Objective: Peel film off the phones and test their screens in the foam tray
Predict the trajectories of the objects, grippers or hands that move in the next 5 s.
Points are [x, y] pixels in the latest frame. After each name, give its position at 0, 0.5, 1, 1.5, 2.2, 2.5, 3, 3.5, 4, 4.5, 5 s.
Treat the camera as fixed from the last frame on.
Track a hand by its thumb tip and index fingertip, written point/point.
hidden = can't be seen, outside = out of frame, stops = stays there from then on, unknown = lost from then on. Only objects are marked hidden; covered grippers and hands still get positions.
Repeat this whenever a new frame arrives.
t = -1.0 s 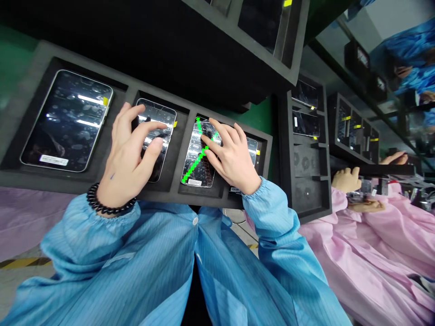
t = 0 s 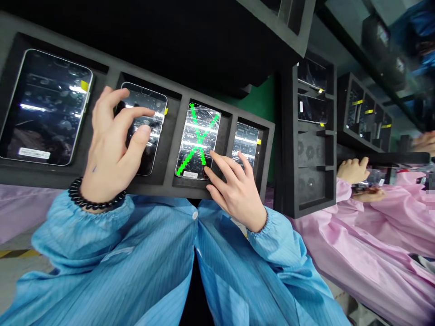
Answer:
left hand: [147, 132]/[152, 114] [147, 133]/[154, 114] [150, 131]/[155, 115] [154, 133]/[159, 117] [163, 143]/[170, 116] [177, 201]/[193, 174] [181, 205]/[190, 170] [184, 204]/[193, 172] [184, 206]/[191, 170] [182, 208]/[189, 171] [181, 205]/[188, 165]
right hand: [208, 185]/[205, 171] [209, 191]/[211, 191] [221, 136]/[218, 126] [254, 137]/[247, 123] [270, 161]/[269, 142] [250, 192]/[242, 181] [242, 194]/[236, 180] [240, 198]/[238, 176] [243, 199]/[241, 177] [247, 202]/[258, 175] [254, 186]/[264, 163]

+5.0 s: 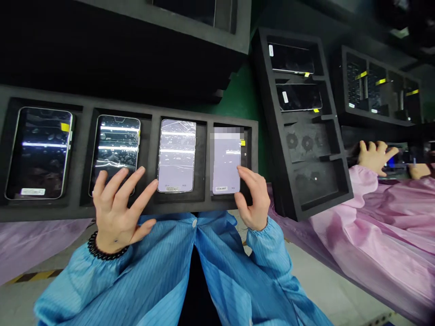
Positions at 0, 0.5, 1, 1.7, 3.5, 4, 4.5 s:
smartphone: [226, 161] [226, 161] [229, 162] [180, 200] hidden [203, 216] [201, 219]
clear protective film with yellow tab: [226, 161] [226, 161] [229, 162] [180, 200] [196, 235] [150, 208] [127, 177]
left hand: [156, 222]/[154, 182] [159, 197]/[157, 172] [164, 191]/[163, 168] [145, 203]/[200, 201] unknown
right hand: [237, 191]/[240, 167] [244, 163]/[249, 141] [237, 163]/[246, 140] [214, 202]/[215, 182] [193, 280]/[208, 248] [223, 179]/[196, 178] [218, 167]/[196, 165]

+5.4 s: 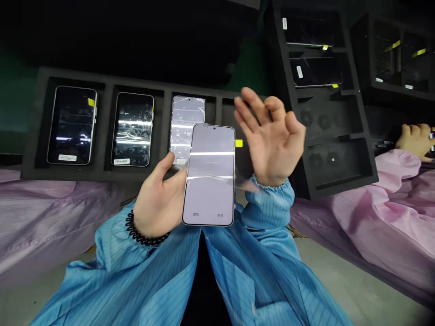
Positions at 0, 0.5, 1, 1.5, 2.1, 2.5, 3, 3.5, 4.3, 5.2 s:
smartphone: [210, 175] [245, 140] [241, 140] stops
smartphone: [186, 127] [186, 127] [186, 127] [187, 127] [180, 150] [201, 180] [201, 188] [197, 195] [210, 181] [210, 182]
clear protective film with yellow tab: [210, 175] [245, 140] [241, 140] stops
clear protective film: [186, 127] [186, 127] [186, 127] [187, 127] [180, 150] [202, 180] [202, 198] [192, 223] [207, 177] [179, 160]
left hand: [176, 150]/[214, 154] [245, 133]/[245, 115] [185, 122]/[176, 93] [197, 136]/[192, 92] [176, 110]/[208, 118] [182, 137]/[234, 157] [177, 145]/[229, 169] [175, 144]/[242, 180] [212, 168]/[210, 143] [199, 160]/[212, 142]
right hand: [294, 102]/[253, 113] [290, 140]/[280, 137] [277, 139]/[267, 136] [266, 140]/[258, 139] [257, 136]/[247, 136] [235, 129]/[240, 150] [228, 226]/[236, 222] [240, 271]/[241, 253] [210, 120]/[218, 141] [217, 104]/[213, 117]

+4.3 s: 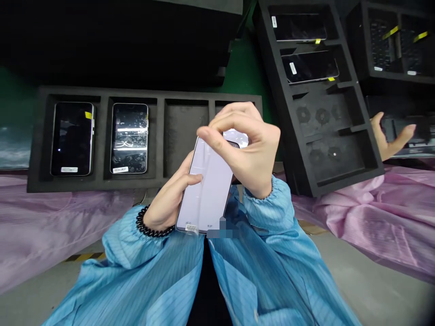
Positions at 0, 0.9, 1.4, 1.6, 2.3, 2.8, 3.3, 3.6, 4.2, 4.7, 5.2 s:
smartphone: [207, 184] [207, 185] [207, 177] [207, 176] [206, 180] [173, 152] [183, 133] [189, 135] stops
clear protective film: [200, 181] [174, 166] [170, 162] [169, 159] [167, 160] [169, 147] [183, 131] [189, 135] stops
left hand: [207, 172]/[205, 146] [193, 165]/[207, 145] [188, 167]/[202, 144] [187, 165]/[203, 144] [185, 156]/[206, 151] [181, 149]/[176, 119] [196, 144]/[168, 96] [185, 170]/[189, 140] [171, 190]/[176, 161] [174, 191]/[179, 165] [168, 189]/[172, 170]
right hand: [196, 126]/[208, 146] [206, 109]/[203, 122] [207, 103]/[204, 118] [207, 103]/[203, 118] [202, 101]/[198, 116] [303, 121]/[286, 139] [270, 148]/[261, 151] [260, 168]/[245, 161] [246, 171]/[232, 161] [241, 171]/[229, 161] [241, 175]/[236, 153]

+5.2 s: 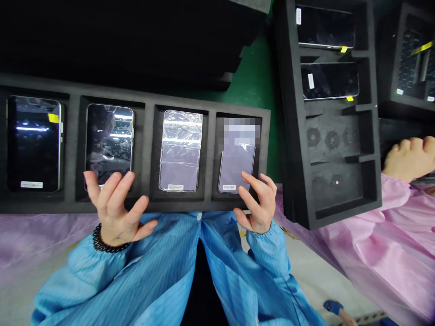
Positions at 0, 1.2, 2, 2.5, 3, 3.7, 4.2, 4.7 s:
black foam tray: [147, 149] [147, 149] [147, 149] [147, 149] [147, 149] [147, 149] [147, 150] [115, 144]
left hand: [152, 215]/[157, 200] [148, 236]/[159, 191] [170, 193]/[167, 142] [178, 189]/[181, 143] [186, 185]/[194, 149] [112, 181]/[88, 122] outside [104, 162]/[26, 134]
right hand: [238, 207]/[234, 187] [236, 206]/[253, 184] [259, 163]/[274, 136] [259, 176]/[255, 159] [257, 175]/[251, 158] [262, 183]/[281, 160] [251, 174]/[259, 151] [173, 163]/[156, 153]

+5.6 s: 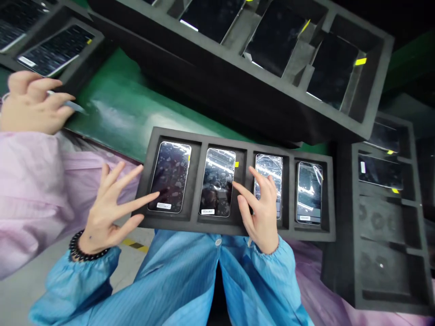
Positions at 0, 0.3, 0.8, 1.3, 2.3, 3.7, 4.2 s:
left hand: [141, 206]/[160, 194] [145, 215]/[165, 203] [158, 191]/[169, 152] [160, 186]/[169, 153] [155, 192]/[164, 159] [158, 172]/[166, 145] [165, 167]/[171, 143]
right hand: [241, 195]/[233, 182] [227, 207]/[219, 200] [238, 180]/[237, 158] [224, 179]/[222, 163] [230, 184]/[225, 174] [214, 167]/[213, 154] [216, 166]/[216, 149]

